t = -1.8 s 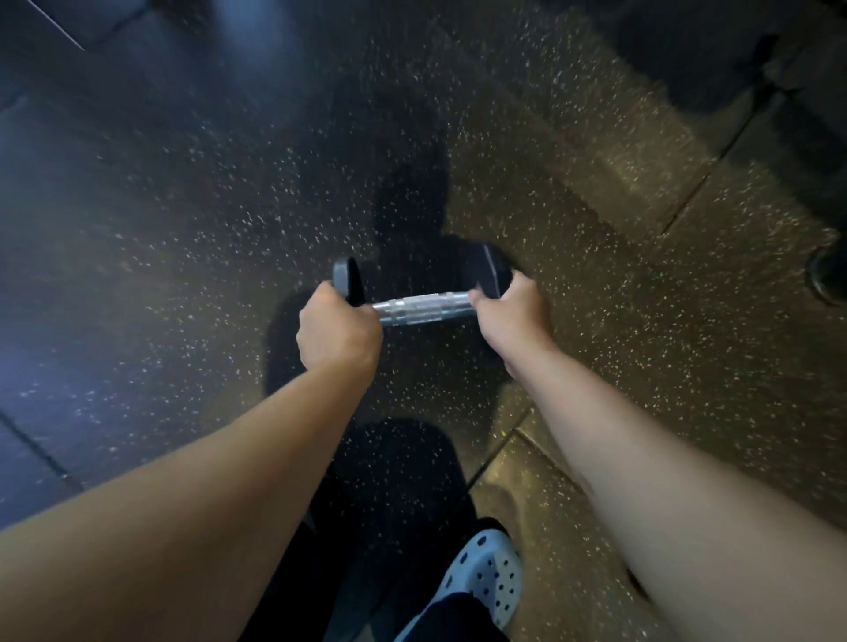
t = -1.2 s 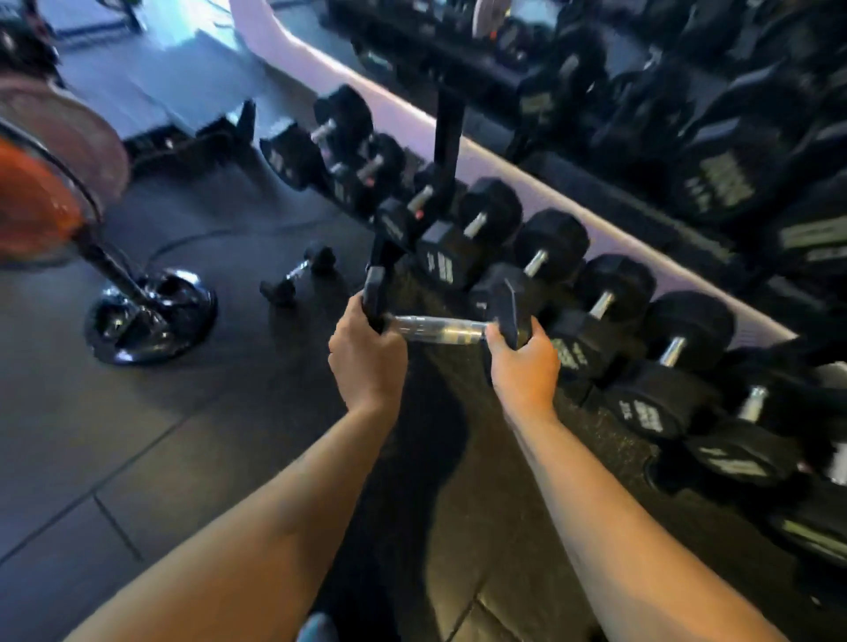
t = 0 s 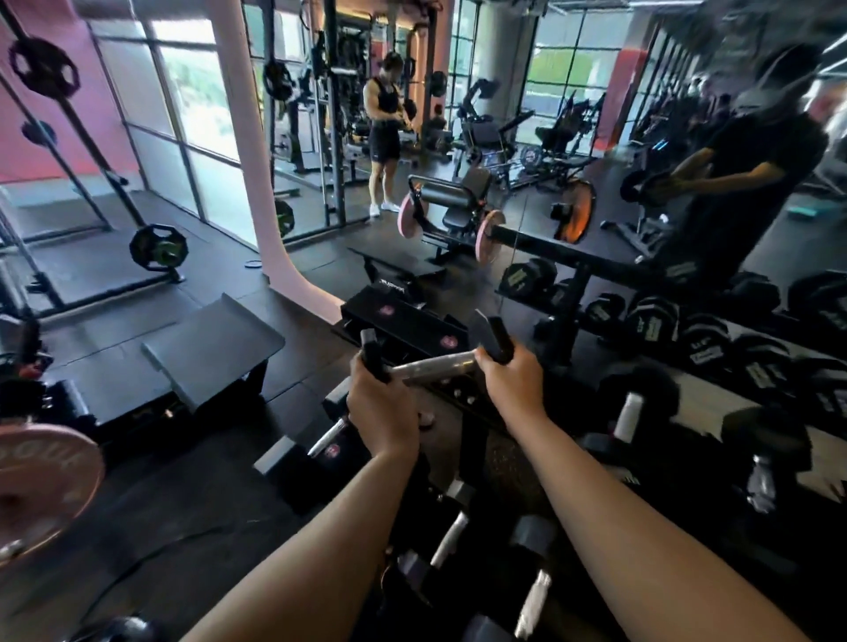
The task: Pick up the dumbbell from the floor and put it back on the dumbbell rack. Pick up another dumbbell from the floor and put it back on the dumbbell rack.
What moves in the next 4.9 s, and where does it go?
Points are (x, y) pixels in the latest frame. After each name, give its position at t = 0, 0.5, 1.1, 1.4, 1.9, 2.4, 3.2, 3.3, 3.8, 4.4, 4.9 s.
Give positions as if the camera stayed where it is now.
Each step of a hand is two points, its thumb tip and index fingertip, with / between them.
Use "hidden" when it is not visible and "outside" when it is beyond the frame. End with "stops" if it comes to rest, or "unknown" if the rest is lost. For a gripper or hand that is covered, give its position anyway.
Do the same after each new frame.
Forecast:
small black dumbbell with chrome handle: (431, 367) (418, 282) (387, 290) (383, 297) stops
left hand: (380, 364)/(371, 347) (389, 288)/(378, 282) (367, 294)/(356, 292) (369, 301)/(354, 301) (368, 298)/(349, 300) (431, 261)/(426, 253) outside outside unknown
right hand: (477, 341)/(479, 339) (448, 263)/(449, 259) (403, 270)/(405, 266) (398, 275)/(398, 270) (396, 277)/(399, 276) (457, 263)/(457, 264) outside unknown

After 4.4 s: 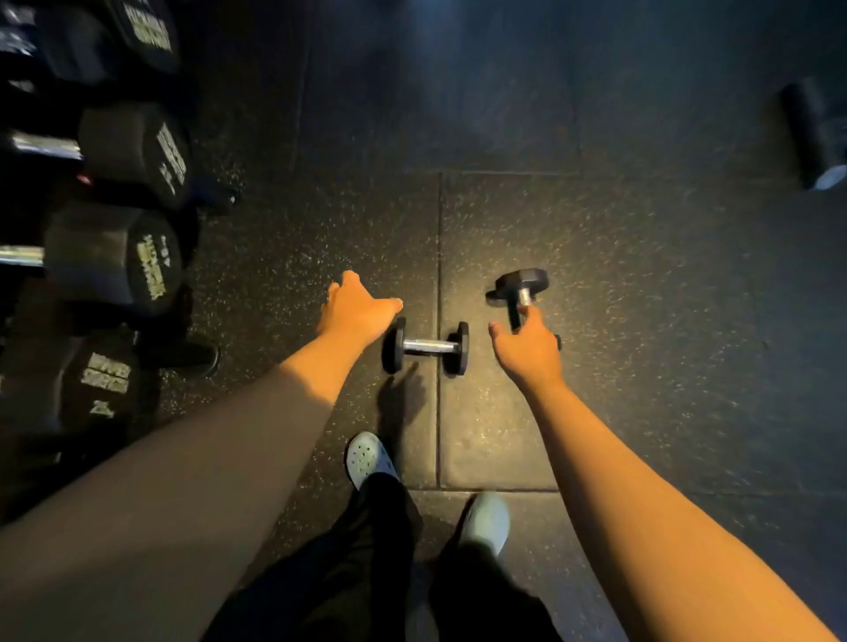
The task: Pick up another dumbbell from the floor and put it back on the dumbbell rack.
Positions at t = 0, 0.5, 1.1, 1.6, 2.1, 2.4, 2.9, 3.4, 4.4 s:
small black dumbbell with chrome handle: (429, 347) (429, 346) (430, 322) (409, 139) hidden hidden hidden hidden hidden
left hand: (399, 297)/(354, 278) (418, 324)/(394, 319) (401, 312)/(387, 303) (316, 105)/(270, 80) unknown
right hand: (485, 321)/(510, 312) (449, 331)/(466, 331) (458, 308)/(464, 299) (474, 87)/(499, 54) unknown

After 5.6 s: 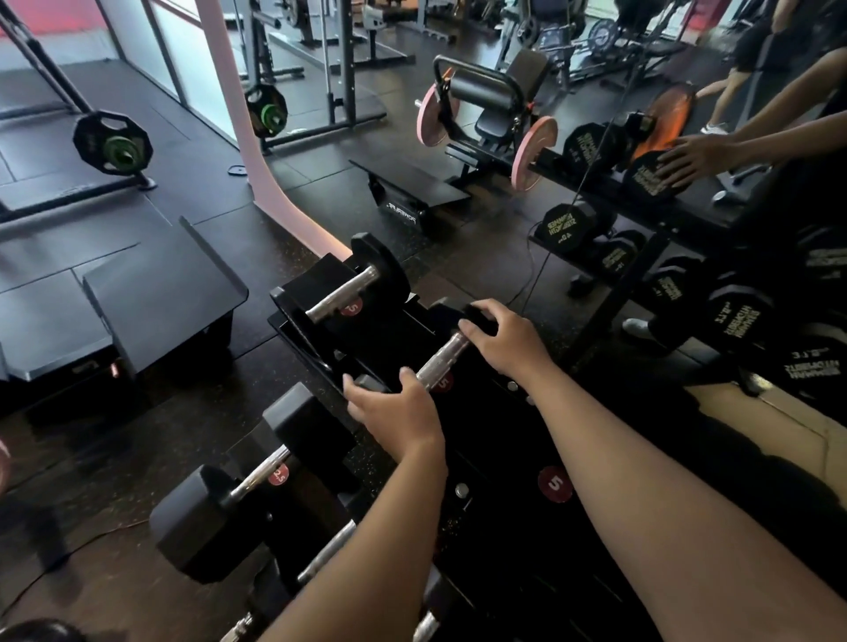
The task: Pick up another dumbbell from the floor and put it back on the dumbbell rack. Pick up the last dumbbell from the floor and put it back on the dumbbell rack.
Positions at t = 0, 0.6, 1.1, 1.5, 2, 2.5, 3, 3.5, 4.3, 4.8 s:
left hand: (405, 364)/(352, 372) outside unknown
right hand: (465, 320)/(473, 309) outside unknown

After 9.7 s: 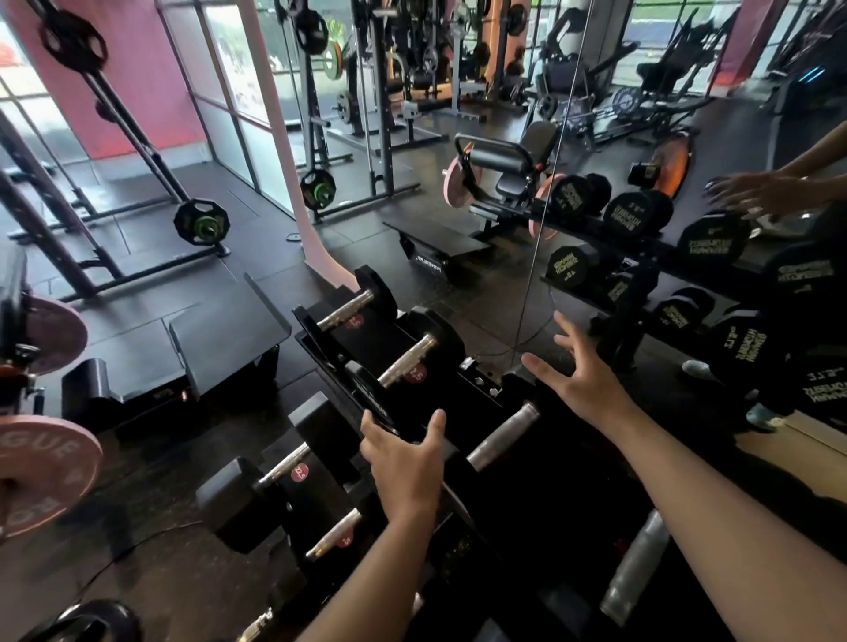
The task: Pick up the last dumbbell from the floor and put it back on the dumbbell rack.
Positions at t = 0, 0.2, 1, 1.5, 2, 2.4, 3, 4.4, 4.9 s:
left hand: (444, 408)/(371, 407) (391, 369)/(321, 373) (318, 285)/(281, 288) (310, 313)/(298, 299) (314, 307)/(289, 296) (338, 309)/(290, 316) (377, 372)/(343, 357) (442, 398)/(373, 403) (479, 449)/(431, 429)
right hand: (525, 356)/(554, 311) (462, 327)/(488, 276) (343, 271)/(359, 251) (362, 283)/(364, 267) (354, 281)/(363, 261) (382, 268)/(398, 245) (427, 327)/(426, 302) (497, 350)/(513, 313) (551, 413)/(531, 363)

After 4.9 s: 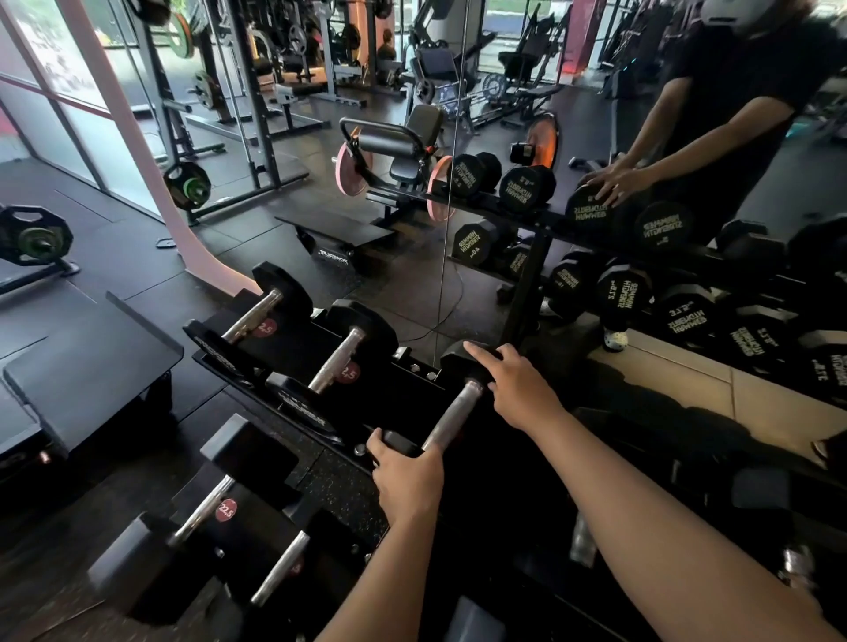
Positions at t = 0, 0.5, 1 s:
right hand: (497, 386)/(471, 341) (485, 384)/(456, 340) (473, 387)/(458, 340)

